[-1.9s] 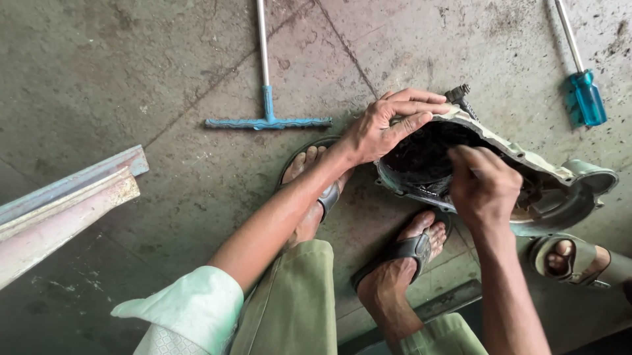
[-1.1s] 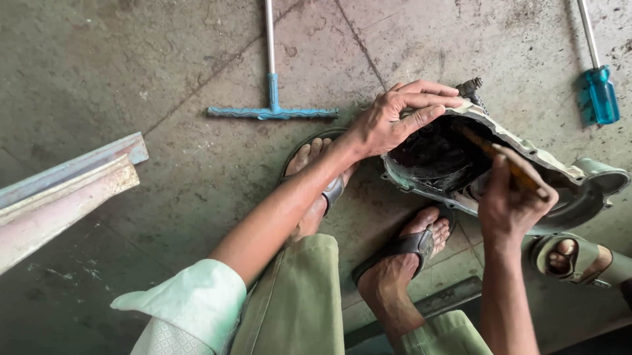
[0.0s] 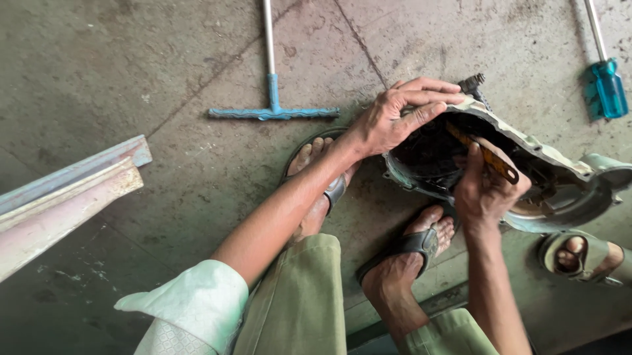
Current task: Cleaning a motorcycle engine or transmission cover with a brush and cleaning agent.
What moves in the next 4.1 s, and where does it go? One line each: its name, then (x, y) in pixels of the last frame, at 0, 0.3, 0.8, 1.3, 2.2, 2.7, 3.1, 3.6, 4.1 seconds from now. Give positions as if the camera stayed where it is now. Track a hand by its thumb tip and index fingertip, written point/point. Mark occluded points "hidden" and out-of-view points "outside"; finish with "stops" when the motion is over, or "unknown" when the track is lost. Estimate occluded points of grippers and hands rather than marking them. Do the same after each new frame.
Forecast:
orange-handled brush: (480, 151) (490, 155) (471, 153) (457, 153) (443, 158) (438, 158) (447, 147) (446, 153) (445, 145)
metal transmission cover: (508, 166) (510, 166) (514, 165) (518, 166) (523, 165) (521, 165) (523, 165) stops
right hand: (476, 146)/(475, 141) (485, 139)/(483, 132) (459, 135)/(465, 130) (443, 141)/(444, 132) (442, 166)/(433, 136) (441, 165)/(432, 133) (455, 141)/(436, 127) (448, 163)/(435, 128) (453, 154)/(434, 124)

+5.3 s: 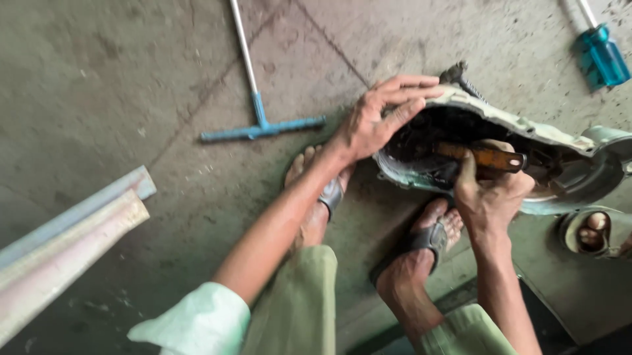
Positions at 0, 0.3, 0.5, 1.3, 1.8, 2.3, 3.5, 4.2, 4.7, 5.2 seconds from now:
orange-handled brush: (476, 156) (487, 155) (487, 159) (459, 191) (440, 187) (435, 183) (398, 192) (406, 203) (386, 187) (379, 185)
metal transmission cover: (509, 152) (509, 151) (508, 156) (475, 162) (467, 164) (468, 168) (485, 160) (507, 168) (508, 171) (500, 177)
left hand: (422, 106)/(439, 93) (415, 111)/(432, 97) (420, 113)/(437, 99) (418, 122)/(436, 108) (416, 123)/(433, 111) (422, 119)/(438, 108) (411, 116)/(428, 103) (415, 114)/(429, 103) (414, 110)/(423, 98) (411, 112)/(419, 102)
right hand: (477, 152)/(494, 151) (483, 150)/(497, 162) (489, 160)/(501, 166) (479, 196)/(470, 175) (470, 218)/(436, 192) (457, 212)/(437, 190) (404, 199)/(404, 181) (391, 200)/(399, 182) (381, 197)/(389, 175) (374, 188)/(385, 170)

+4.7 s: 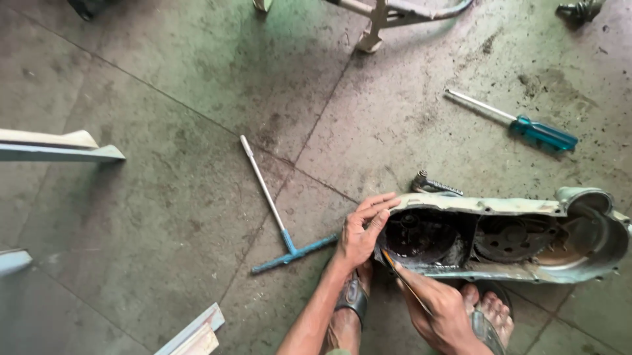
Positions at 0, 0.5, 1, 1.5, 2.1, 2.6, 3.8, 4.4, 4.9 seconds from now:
orange-handled brush: (403, 279) (396, 279) (386, 273) (386, 266) (405, 254) (399, 254) (401, 252) (454, 260) (446, 252)
left hand: (387, 213)/(396, 202) (387, 215)/(396, 205) (380, 210)/(390, 201) (375, 206)/(385, 194) (374, 211)/(382, 200) (376, 210)/(385, 199) (376, 209)/(387, 200) (382, 210)/(389, 201) (384, 208)/(392, 200)
right hand: (403, 290)/(400, 268) (394, 283)/(395, 264) (392, 279)/(389, 252) (387, 264)/(391, 239) (403, 261)/(405, 231) (406, 250)/(404, 222) (407, 253)/(404, 224) (443, 250)/(446, 231) (442, 239)/(447, 220)

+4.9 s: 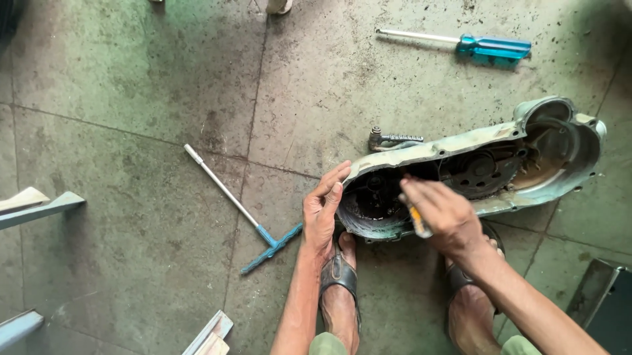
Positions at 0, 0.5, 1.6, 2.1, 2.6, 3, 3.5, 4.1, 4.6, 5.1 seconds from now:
orange-handled brush: (415, 211) (413, 196) (408, 190) (413, 182) (426, 178) (430, 199) (428, 188) (423, 185) (412, 186) (409, 187)
metal transmission cover: (468, 174) (468, 174) (454, 173) (454, 174) (453, 172) (451, 169) (442, 172) (436, 172) (427, 170) (417, 172)
right hand: (409, 198)/(408, 178) (407, 187)/(398, 172) (396, 180)/(394, 175) (400, 178)/(399, 171) (409, 174)/(408, 171) (416, 194)/(412, 183) (416, 182)/(421, 178) (410, 178)/(412, 172) (402, 181)/(400, 171) (403, 185)/(388, 177)

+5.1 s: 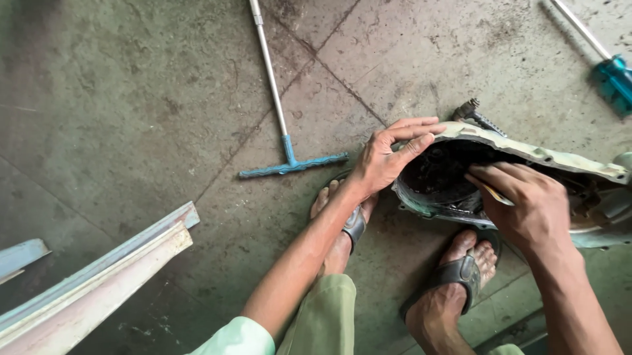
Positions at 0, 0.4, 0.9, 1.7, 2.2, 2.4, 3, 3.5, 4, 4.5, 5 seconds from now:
orange-handled brush: (491, 190) (499, 207) (505, 191) (454, 196) (491, 200) (485, 197) (501, 196) (522, 182) (513, 179) (508, 174) (501, 178)
metal transmission cover: (520, 183) (528, 186) (535, 189) (511, 193) (509, 191) (511, 192) (509, 196) (509, 193) (509, 185) stops
left hand: (430, 141)/(440, 130) (434, 140)/(445, 128) (437, 143)/(449, 130) (441, 140)/(454, 129) (442, 142)/(455, 131) (443, 141)/(456, 133) (443, 142)/(458, 133) (441, 144)/(456, 134) (444, 143)/(457, 131) stops
right hand: (483, 184)/(476, 170) (478, 192)/(479, 182) (494, 177)/(499, 170) (462, 195)/(459, 179) (491, 203)/(499, 198) (505, 214)/(501, 206) (505, 217)/(490, 176) (541, 212)/(522, 181) (530, 214)/(517, 184) (531, 211)/(513, 176) (509, 206)/(506, 175)

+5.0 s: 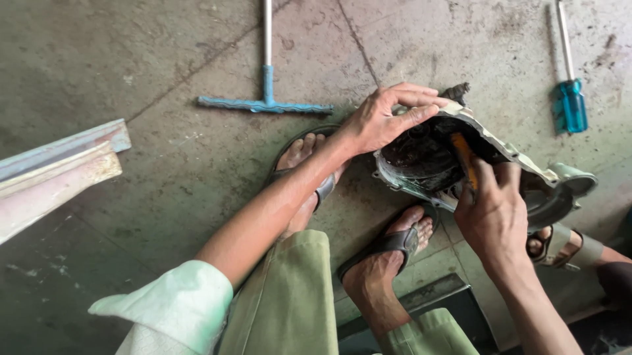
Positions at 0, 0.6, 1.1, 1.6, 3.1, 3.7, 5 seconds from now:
orange-handled brush: (465, 160) (469, 159) (484, 166) (489, 171) (482, 171) (466, 187) (457, 165)
right hand: (465, 185)/(471, 158) (486, 172)/(495, 168) (511, 178)/(513, 185) (497, 183)/(521, 201) (465, 147)/(471, 149) (464, 164)/(468, 160) (450, 151)/(455, 151)

